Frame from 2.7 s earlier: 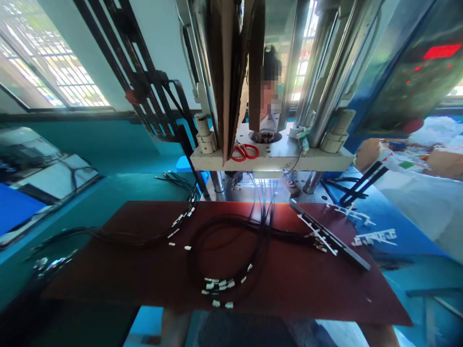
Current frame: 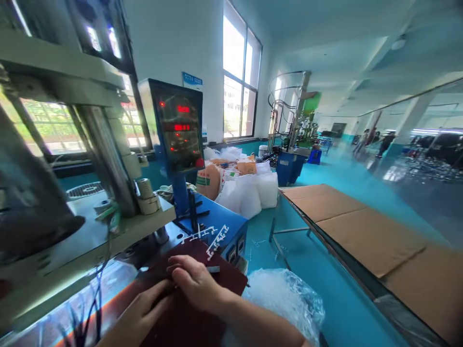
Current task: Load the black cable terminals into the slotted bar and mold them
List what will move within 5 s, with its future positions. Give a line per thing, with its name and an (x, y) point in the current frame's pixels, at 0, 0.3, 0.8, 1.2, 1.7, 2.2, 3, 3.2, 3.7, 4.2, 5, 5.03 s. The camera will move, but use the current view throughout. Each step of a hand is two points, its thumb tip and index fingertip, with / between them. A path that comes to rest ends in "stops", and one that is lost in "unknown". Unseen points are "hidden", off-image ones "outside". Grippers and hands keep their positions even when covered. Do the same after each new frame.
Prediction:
slotted metal bar: (205, 270) (206, 271) (189, 274) (177, 277) (173, 273) (166, 272) (175, 269) (173, 269) (176, 270) (172, 270) stops
left hand: (170, 296)/(171, 287) (175, 293)/(173, 294) (178, 293)/(176, 299) (160, 296)/(159, 306) (174, 307)/(170, 317) (174, 302)/(173, 313) (176, 294)/(174, 310) (175, 294)/(173, 308) (163, 283)/(159, 293) (171, 288)/(163, 300) (160, 284)/(162, 287) (160, 284)/(161, 288)
right hand: (171, 271)/(164, 262) (167, 275)/(160, 264) (184, 280)/(185, 263) (201, 284)/(198, 283) (181, 278)/(177, 293) (174, 285)/(174, 299) (181, 282)/(177, 277) (180, 284)/(175, 277) (181, 282)/(179, 270) stops

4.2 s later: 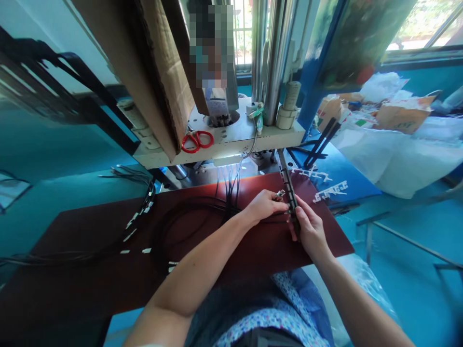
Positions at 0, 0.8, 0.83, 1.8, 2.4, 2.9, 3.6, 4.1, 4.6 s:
left hand: (291, 207)/(282, 209) (282, 196)/(280, 199) (282, 196)/(280, 199) (280, 200)/(276, 203) (280, 190)/(275, 194) (279, 190)/(274, 192) (264, 168)/(270, 174) (276, 181)/(273, 185) (272, 176)/(269, 179)
right hand: (297, 207)/(292, 194) (295, 207)/(292, 195) (295, 207)/(292, 195) (286, 209)/(285, 195) (294, 208)/(291, 195) (292, 208)/(289, 195) (295, 208)/(292, 195) (294, 208)/(291, 195) (291, 208)/(288, 195)

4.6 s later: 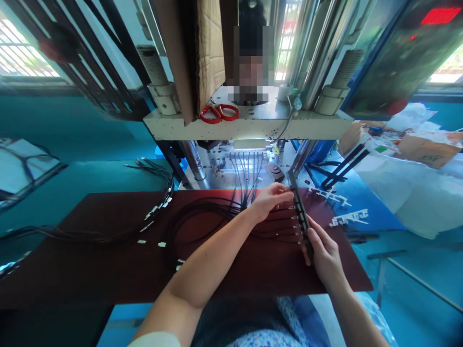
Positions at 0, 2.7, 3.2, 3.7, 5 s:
slotted metal bar: (248, 150) hidden (251, 152) hidden (319, 224)
black cable bundle with metal terminals: (245, 202) (225, 193) (244, 206) (258, 252) (277, 298)
white plastic runner strip: (248, 156) hidden (248, 158) hidden (299, 212)
left hand: (293, 193)/(288, 195) (246, 173)/(248, 170) (264, 182)/(274, 184) (277, 214)/(278, 221) (293, 258)/(291, 268)

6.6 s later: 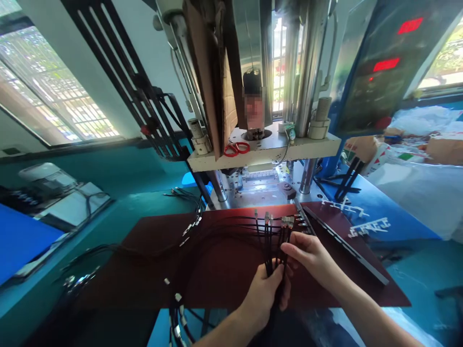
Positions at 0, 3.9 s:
black cable bundle with metal terminals: (221, 227) (232, 225)
black cable bundle with metal terminals: (273, 289) (150, 251)
left hand: (285, 261)/(289, 273) (297, 227)/(294, 223)
right hand: (281, 243)/(291, 255) (353, 239)/(367, 227)

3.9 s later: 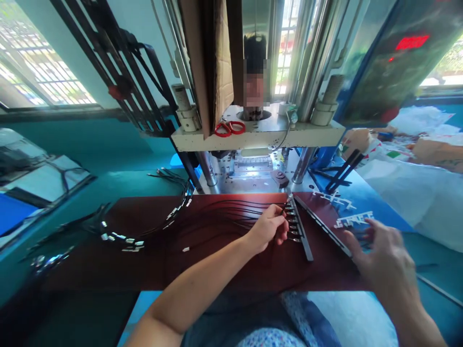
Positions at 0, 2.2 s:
black cable bundle with metal terminals: (221, 211) (193, 228)
left hand: (287, 217)/(284, 213) outside

